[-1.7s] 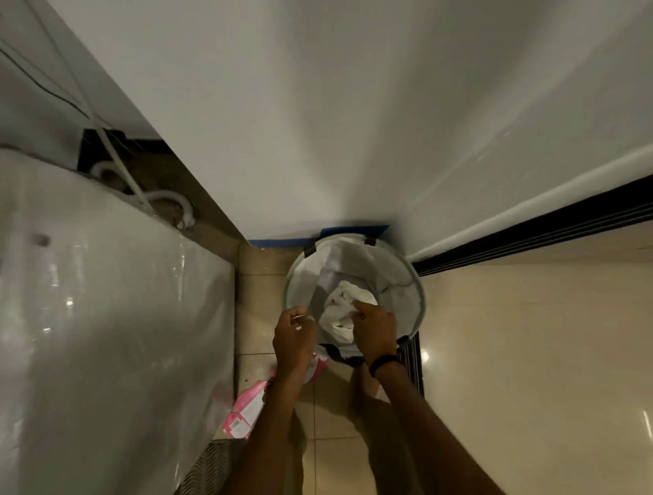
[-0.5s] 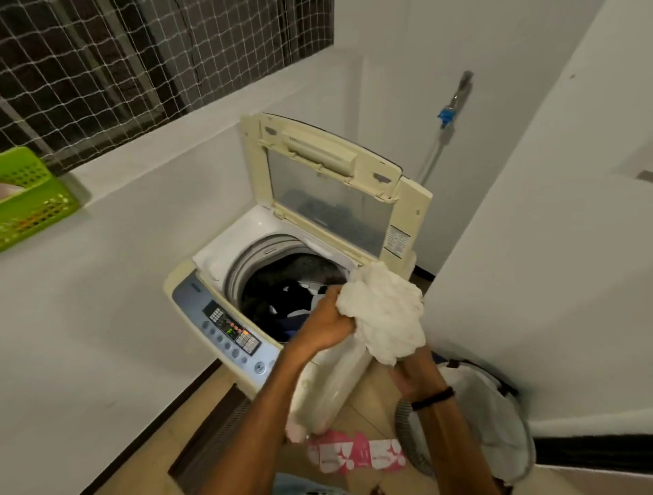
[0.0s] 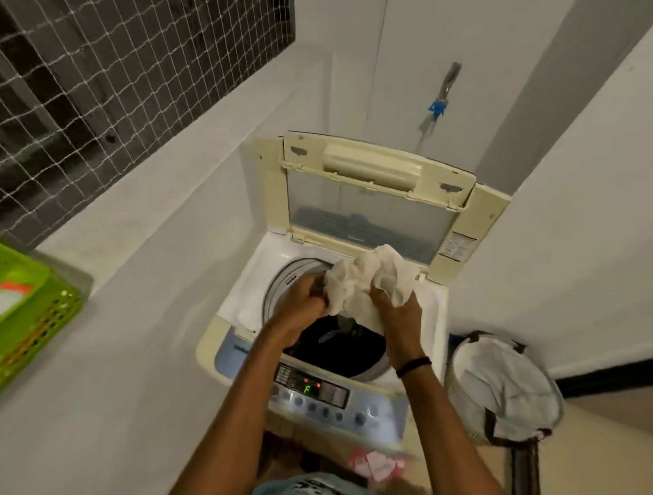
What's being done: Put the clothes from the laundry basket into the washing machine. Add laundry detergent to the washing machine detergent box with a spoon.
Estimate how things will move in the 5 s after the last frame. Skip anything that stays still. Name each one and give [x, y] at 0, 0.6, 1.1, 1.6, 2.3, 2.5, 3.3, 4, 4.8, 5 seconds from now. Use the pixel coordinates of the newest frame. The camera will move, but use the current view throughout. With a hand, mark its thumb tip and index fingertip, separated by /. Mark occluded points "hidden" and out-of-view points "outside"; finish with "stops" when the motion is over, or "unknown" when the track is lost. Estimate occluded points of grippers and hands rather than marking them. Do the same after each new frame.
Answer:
white garment: [367, 284] [334, 340] [323, 341] stops
metal spoon: hidden hidden hidden hidden hidden hidden [3, 313] [3, 313] outside outside
white and orange detergent bag: [10, 296] [10, 296] [10, 296] [10, 296] [10, 296] [10, 296] [10, 296] [10, 296] outside outside
left hand: [336, 301]/[339, 277] [309, 338]/[315, 334] [324, 297]/[327, 301] [345, 251]/[343, 270] [346, 254]/[348, 268] [341, 270]/[344, 278] [296, 280]/[294, 281] outside outside outside
right hand: [375, 289]/[386, 274] [365, 338]/[361, 350] [357, 296]/[350, 304] [361, 252]/[349, 267] [357, 258]/[350, 267] [350, 272]/[345, 281] [306, 310]/[305, 311] outside [10, 308]/[16, 296] outside

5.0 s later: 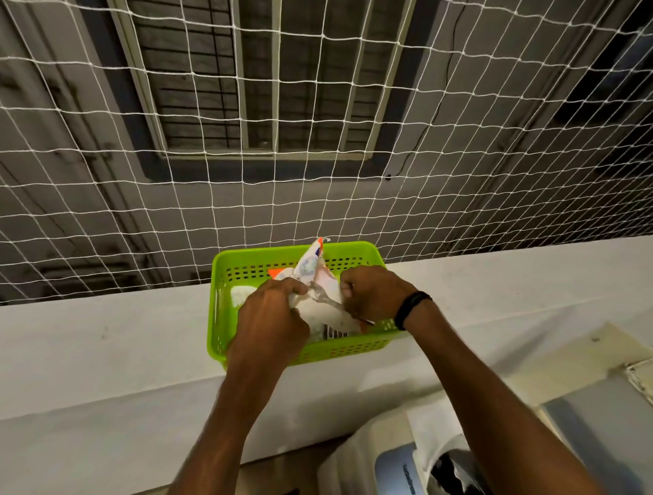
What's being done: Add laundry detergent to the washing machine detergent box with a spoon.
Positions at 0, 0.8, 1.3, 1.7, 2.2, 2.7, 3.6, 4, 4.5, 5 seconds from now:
metal spoon: [335, 303] [333, 290] [337, 305] [346, 298] [350, 293] [373, 296] [585, 443] outside outside outside
white and orange detergent bag: [314, 296] [316, 298] [317, 297] [321, 298] [320, 299] [328, 299] stops
left hand: [292, 312]/[305, 282] [291, 314]/[304, 283] [303, 318]/[305, 282] [302, 319]/[306, 283] [302, 317]/[306, 283] [300, 311]/[319, 285] [519, 398]/[538, 393] [551, 482]/[560, 472] outside/[534, 482] outside/[540, 480]
right hand: [348, 299]/[348, 298] [352, 302]/[354, 299] [360, 296]/[355, 311] [372, 293]/[367, 306] [381, 294]/[372, 301] [416, 306]/[398, 308] [631, 493]/[605, 480] outside outside outside

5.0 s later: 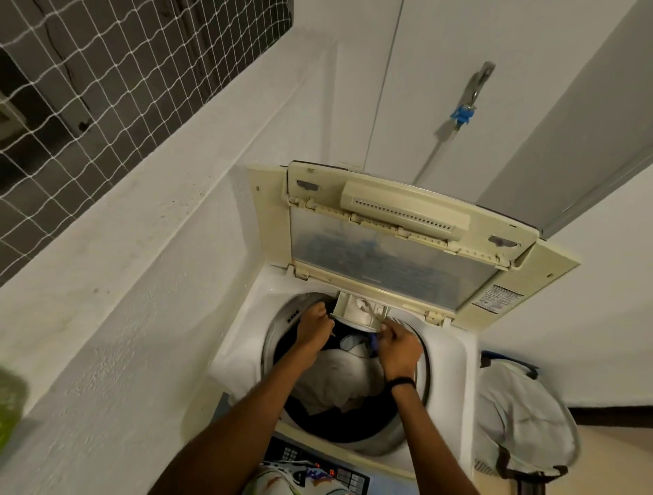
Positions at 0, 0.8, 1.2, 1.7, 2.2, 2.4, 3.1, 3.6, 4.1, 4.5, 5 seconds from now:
metal spoon: [373, 313] [180, 301] outside outside outside outside outside [103, 336] [324, 299] [375, 312] [370, 321]
left hand: [330, 323]/[325, 306] [87, 337]/[67, 306] outside outside outside outside outside outside [258, 298]/[260, 289] [324, 333]/[330, 313] [338, 341]/[337, 317]
right hand: [383, 333]/[381, 321] [216, 319]/[207, 312] outside outside outside outside outside [168, 320]/[145, 328] [362, 311]/[348, 308] [390, 328]/[383, 322] [382, 344]/[376, 325]

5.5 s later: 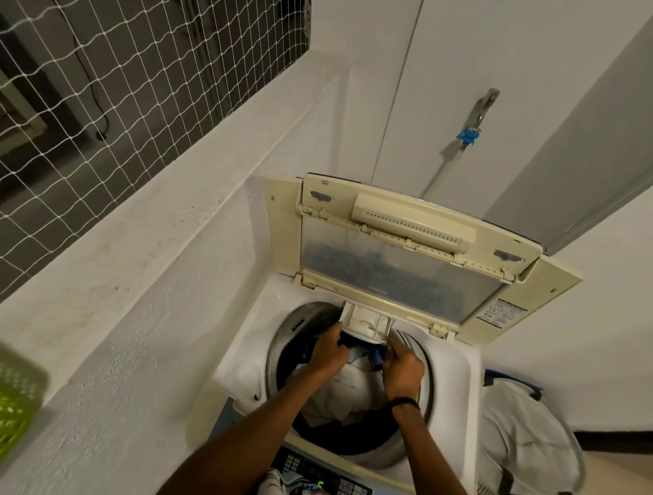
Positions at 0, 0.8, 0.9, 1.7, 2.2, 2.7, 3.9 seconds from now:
metal spoon: [379, 334] [214, 314] [132, 324] outside outside outside [218, 305]
left hand: [343, 345]/[342, 324] [132, 342]/[121, 315] [2, 384]/outside outside outside outside [115, 317]/[109, 297]
right hand: [388, 352]/[384, 339] [251, 325]/[238, 320] [187, 328]/[169, 327] outside outside outside [262, 303]/[249, 300]

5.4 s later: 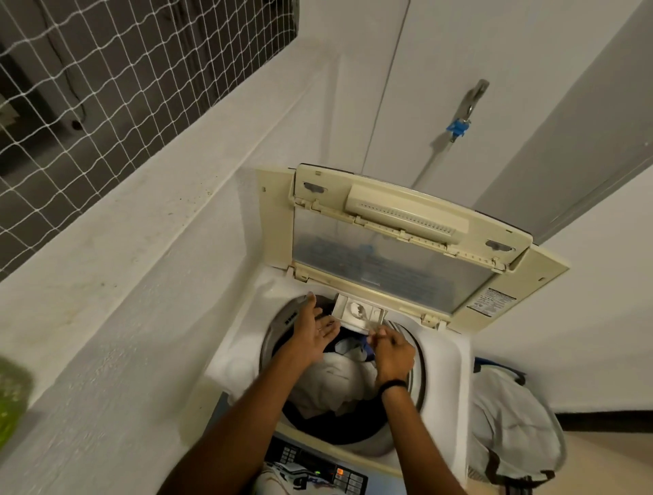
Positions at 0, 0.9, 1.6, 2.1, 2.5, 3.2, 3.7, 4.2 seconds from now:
metal spoon: [366, 319] outside outside outside outside outside [1, 364] [286, 310]
left hand: [312, 291]/[324, 308] outside outside outside outside outside outside [235, 293]/[238, 287]
right hand: [380, 334]/[374, 327] outside outside outside outside outside [89, 339]/[92, 340] [328, 322]/[318, 318]

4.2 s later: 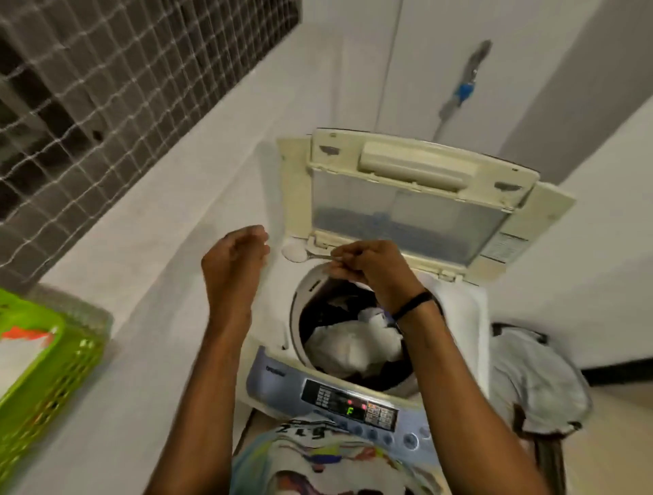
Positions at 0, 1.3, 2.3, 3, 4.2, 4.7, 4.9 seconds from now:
metal spoon: [311, 255] [381, 282] [250, 245] outside outside outside outside
white and orange detergent bag: [18, 355] [18, 355] [18, 355] outside outside outside outside
left hand: [266, 237]/[268, 232] [351, 265]/[355, 277] [192, 242]/[190, 230] outside outside outside outside
right hand: [350, 263]/[340, 261] [393, 301]/[389, 289] [284, 263]/[274, 256] outside [10, 307]/outside [13, 314]/outside [33, 309]/[14, 320]

